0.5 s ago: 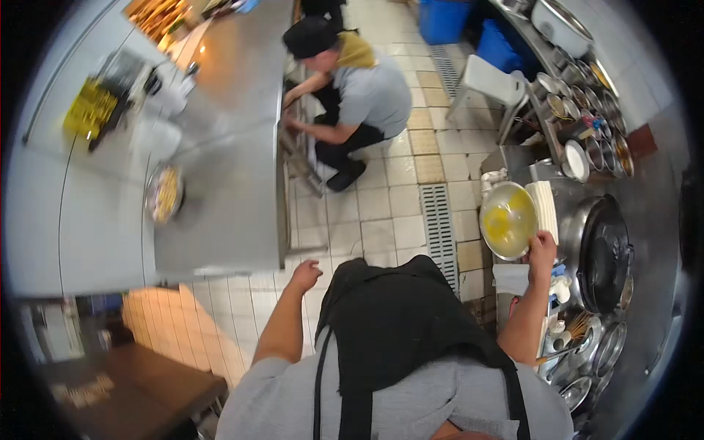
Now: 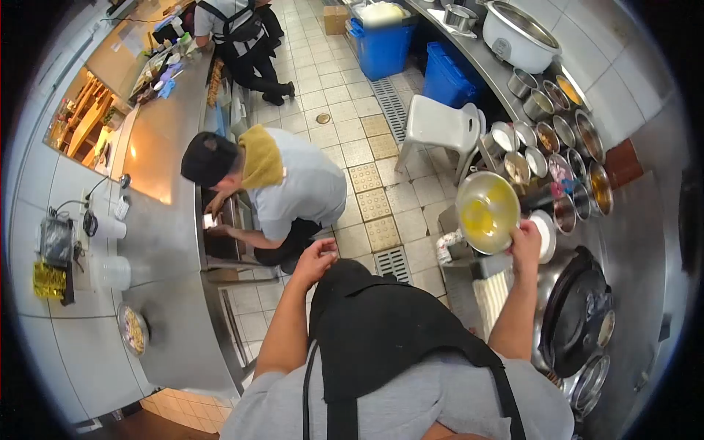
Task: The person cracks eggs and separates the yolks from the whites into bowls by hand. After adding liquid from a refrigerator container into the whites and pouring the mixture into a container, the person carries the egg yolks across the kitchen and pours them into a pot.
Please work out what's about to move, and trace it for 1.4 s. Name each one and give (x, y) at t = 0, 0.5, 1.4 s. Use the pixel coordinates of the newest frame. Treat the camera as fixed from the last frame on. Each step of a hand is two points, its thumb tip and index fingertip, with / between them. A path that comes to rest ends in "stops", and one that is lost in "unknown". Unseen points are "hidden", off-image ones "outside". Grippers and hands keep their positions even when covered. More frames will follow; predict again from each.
steel bowl with egg yolks: (487, 212) (443, 96) (349, 2)
left hand: (333, 254)/(332, 240) (322, 133)/(321, 129) (305, 120)/(304, 124)
right hand: (512, 227)/(514, 225) (466, 96)/(469, 95) outside

